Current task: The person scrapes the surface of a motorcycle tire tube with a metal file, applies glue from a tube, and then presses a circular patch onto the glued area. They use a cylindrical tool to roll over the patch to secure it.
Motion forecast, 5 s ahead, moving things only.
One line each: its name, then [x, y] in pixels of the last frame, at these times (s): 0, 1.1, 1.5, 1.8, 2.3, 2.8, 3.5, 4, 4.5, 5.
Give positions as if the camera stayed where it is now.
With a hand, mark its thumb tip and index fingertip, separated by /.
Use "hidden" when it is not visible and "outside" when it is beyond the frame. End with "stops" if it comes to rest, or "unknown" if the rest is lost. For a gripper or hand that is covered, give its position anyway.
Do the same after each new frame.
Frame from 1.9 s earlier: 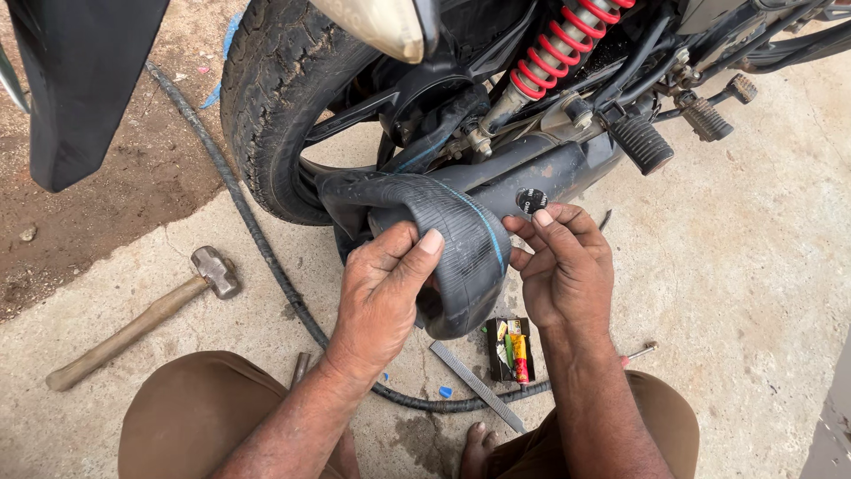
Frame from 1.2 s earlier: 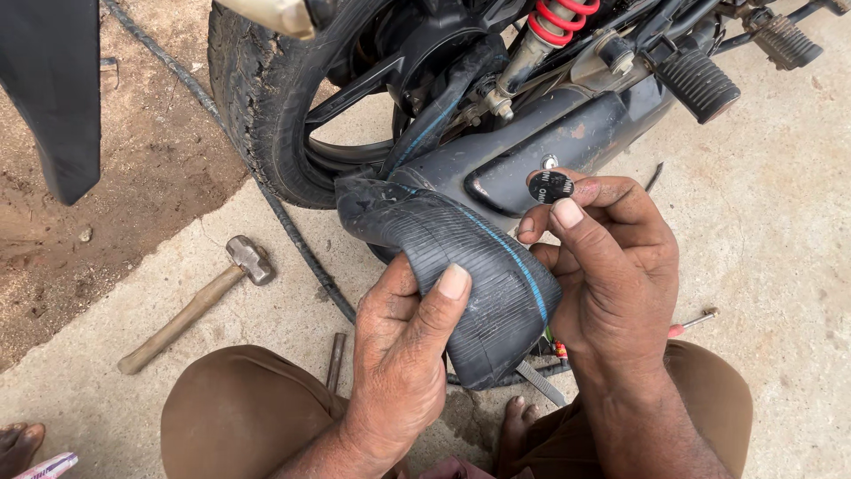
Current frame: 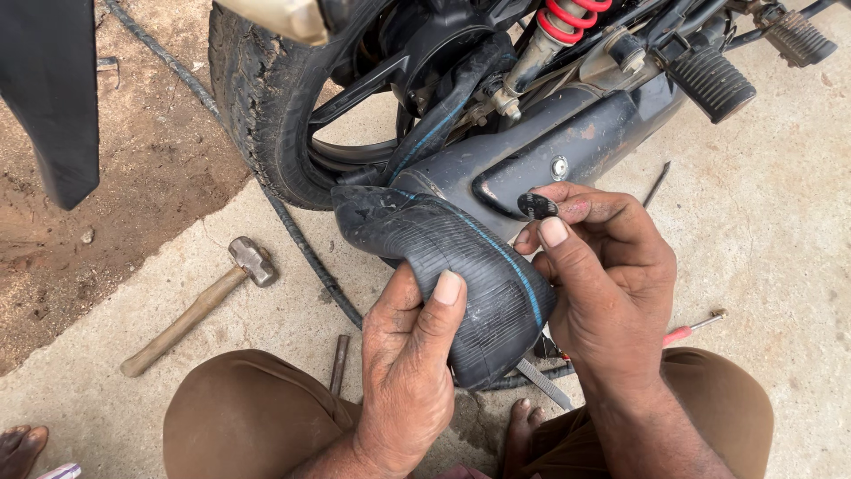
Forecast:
black rubber inner tube with blue stripe: [476, 277] [453, 263] [455, 265] [454, 262] [457, 264] [455, 262] [457, 262] [456, 263] [454, 261] [451, 257]
round black tire patch: [537, 206] [548, 233] [545, 235] [545, 233] [532, 281] [491, 325] [484, 327] [481, 324] [478, 314] [475, 310]
left hand: [445, 283]/[475, 255] [412, 262]/[447, 238] [413, 264]/[448, 241] [412, 261]/[447, 233] [417, 264]/[451, 243] [428, 264]/[454, 262] [428, 267]/[457, 263] [431, 265]/[454, 273] stops
right hand: [557, 227]/[563, 215] [579, 235]/[567, 226] [579, 239]/[567, 230] [579, 237]/[568, 225] [560, 290]/[552, 273] [525, 334]/[513, 321] [516, 338]/[508, 322] [511, 335]/[502, 316] [501, 323]/[502, 309] [495, 317]/[500, 305]

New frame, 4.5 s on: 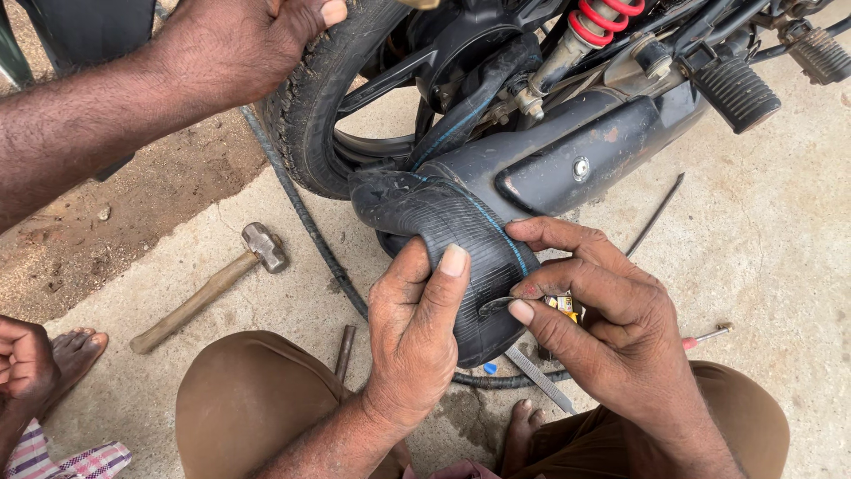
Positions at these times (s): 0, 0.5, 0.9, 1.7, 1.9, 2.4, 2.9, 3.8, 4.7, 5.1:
black rubber inner tube with blue stripe: [476, 253] [473, 249] [474, 250] [474, 249] [472, 249] [466, 264] [434, 257] [422, 241] [459, 248] [439, 251]
round black tire patch: [496, 306] [493, 303] [495, 301] [498, 299] [487, 293] [459, 283] [433, 273] hidden [466, 269] [462, 278]
rusty cylindrical metal tool: [344, 353] [344, 353] [344, 353] [344, 353] [344, 353] hidden hidden hidden [768, 382] [690, 328]
left hand: [452, 257]/[473, 261] [454, 260]/[473, 268] [458, 262]/[476, 275] [467, 266]/[481, 282] [447, 258]/[470, 253] [511, 296]/[498, 274] [458, 277]/[458, 254] [445, 267]/[465, 243] [326, 210]/[493, 163] [328, 208]/[488, 164]
right hand: [518, 317]/[520, 303] [513, 310]/[518, 299] [514, 306]/[520, 295] [511, 298]/[525, 289] [513, 281]/[528, 227] [520, 283]/[530, 226] [383, 448]/[379, 442] [377, 374]/[381, 370] [762, 362]/[724, 279] [638, 340]/[637, 217]

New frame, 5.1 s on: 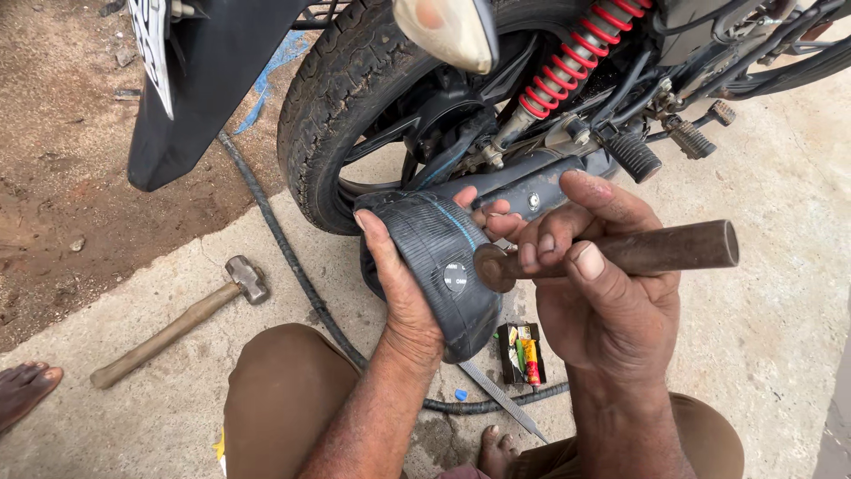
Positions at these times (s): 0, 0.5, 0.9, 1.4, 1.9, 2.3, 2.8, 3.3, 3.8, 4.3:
black rubber inner tube with blue stripe: [436, 255] [428, 239] [432, 242] [434, 249] [429, 247] [430, 246] [429, 246] [434, 242] [430, 247] [429, 248]
round black tire patch: [455, 277] [444, 278] [459, 289] [452, 292] [440, 293] [448, 293] [452, 296] [455, 299] [446, 291] [448, 291]
rusty cylindrical metal tool: [612, 255] [529, 294] [547, 295] [547, 327] [539, 320] [537, 334] [534, 317] [535, 314] [541, 347] [539, 335]
right hand: [585, 260]/[578, 195] [513, 264]/[506, 240] [522, 283]/[518, 272] [516, 307]/[514, 296] [517, 301]/[512, 293] [511, 311]/[505, 299] [514, 307]/[508, 295] [503, 300]/[502, 287] [494, 308]/[493, 294] [502, 304]/[501, 293]

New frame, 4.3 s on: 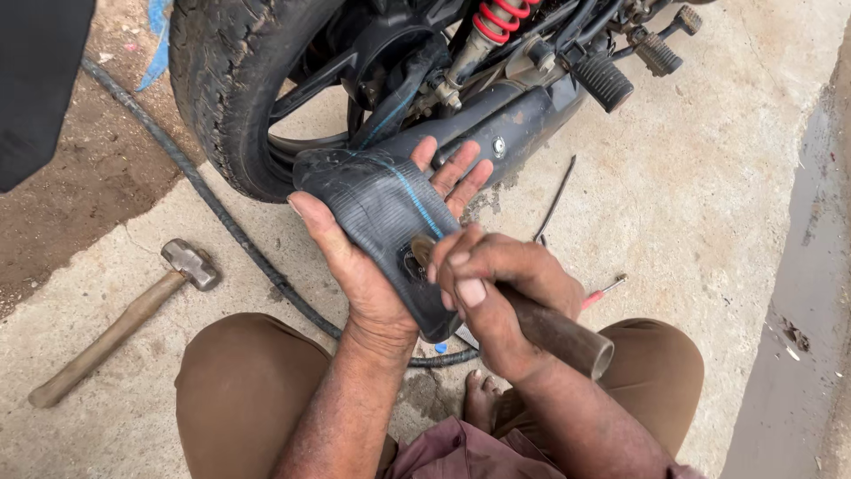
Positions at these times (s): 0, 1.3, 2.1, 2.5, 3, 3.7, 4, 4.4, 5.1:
rusty cylindrical metal tool: [519, 311] [525, 285] [519, 322] [517, 291] [517, 301] [530, 274] [530, 265] [535, 286] [538, 266]
left hand: [291, 206]/[434, 146] [280, 212]/[413, 137] [271, 218]/[419, 134] [284, 215]/[417, 136] [299, 218]/[410, 145] [286, 214]/[396, 137] [278, 216]/[400, 136] [271, 215]/[407, 130] [278, 215]/[410, 140]
right hand: [474, 281]/[472, 268] [489, 253]/[481, 245] [477, 277]/[472, 268] [489, 255]/[476, 243] [482, 244]/[475, 232] [493, 249]/[489, 237] [497, 245]/[489, 235] [492, 248]/[480, 237] [487, 242]/[477, 231]

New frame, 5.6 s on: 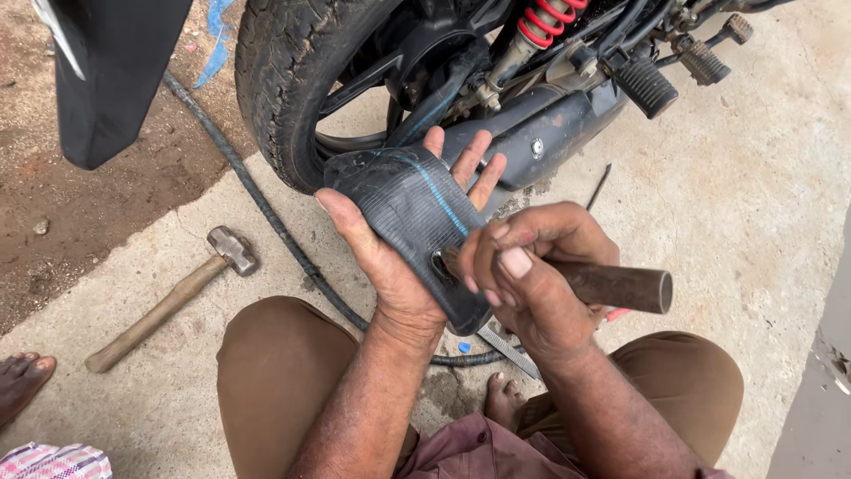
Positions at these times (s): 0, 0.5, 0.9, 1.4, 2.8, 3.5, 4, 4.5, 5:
round black tire patch: [444, 262] [457, 275] hidden hidden [453, 253] [439, 256] [454, 264] stops
rusty cylindrical metal tool: hidden hidden hidden hidden [618, 247] hidden hidden hidden [636, 273]
left hand: [325, 206]/[449, 137] [330, 205]/[459, 136] [327, 207]/[459, 135] [315, 208]/[444, 130] [331, 208]/[424, 139] [305, 206]/[424, 131] [310, 207]/[430, 133] [322, 209]/[444, 137] [324, 206]/[444, 140]
right hand: [523, 250]/[512, 239] [523, 254]/[512, 246] [518, 260]/[507, 251] [529, 242]/[519, 230] [524, 215]/[522, 206] [537, 227]/[529, 217] [524, 233]/[517, 221] [513, 246]/[503, 234] [501, 262]/[494, 245]

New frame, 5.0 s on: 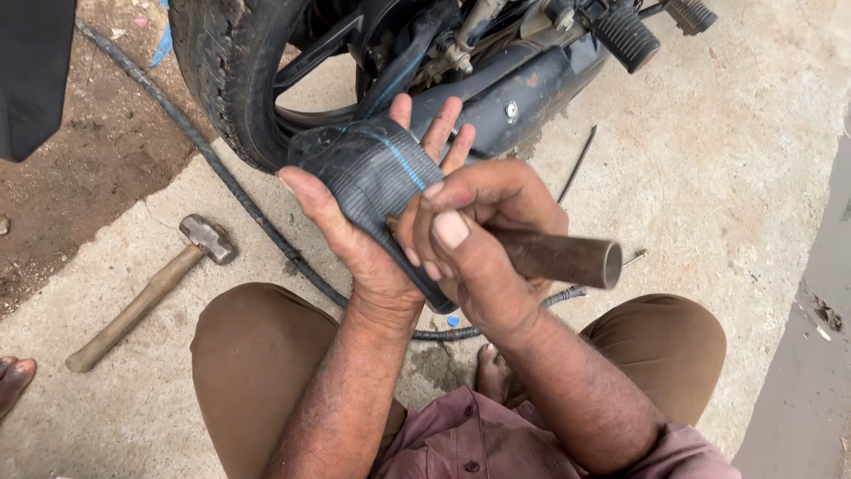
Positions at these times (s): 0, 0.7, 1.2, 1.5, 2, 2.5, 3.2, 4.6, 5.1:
black rubber inner tube with blue stripe: [379, 180] [397, 185] [410, 190] [396, 183] [399, 186] [393, 187] [428, 174] [445, 182] [446, 184]
round black tire patch: [423, 241] [431, 238] [445, 256] [426, 244] [422, 235] [422, 233] [474, 231] [503, 248] [506, 248]
rusty cylindrical metal tool: [512, 249] [578, 254] [580, 255] [581, 264] [588, 230] stops
small black box with glue tube and patches: hidden hidden [514, 274] [514, 274] [509, 276] [537, 267] hidden hidden hidden
left hand: [279, 185]/[408, 106] [306, 163]/[419, 106] [468, 209]/[445, 182] [432, 180]/[417, 174] [418, 170]/[407, 169] [412, 164]/[409, 169] [472, 250]/[468, 202] [487, 258]/[486, 216] [495, 261]/[491, 240]
right hand: [462, 234]/[455, 217] [482, 238]/[464, 228] [547, 246]/[556, 246] [562, 230]/[572, 225] [517, 262]/[525, 259] [557, 198]/[560, 197] [496, 247]/[500, 220] [517, 263]/[513, 243] [518, 264]/[514, 244]

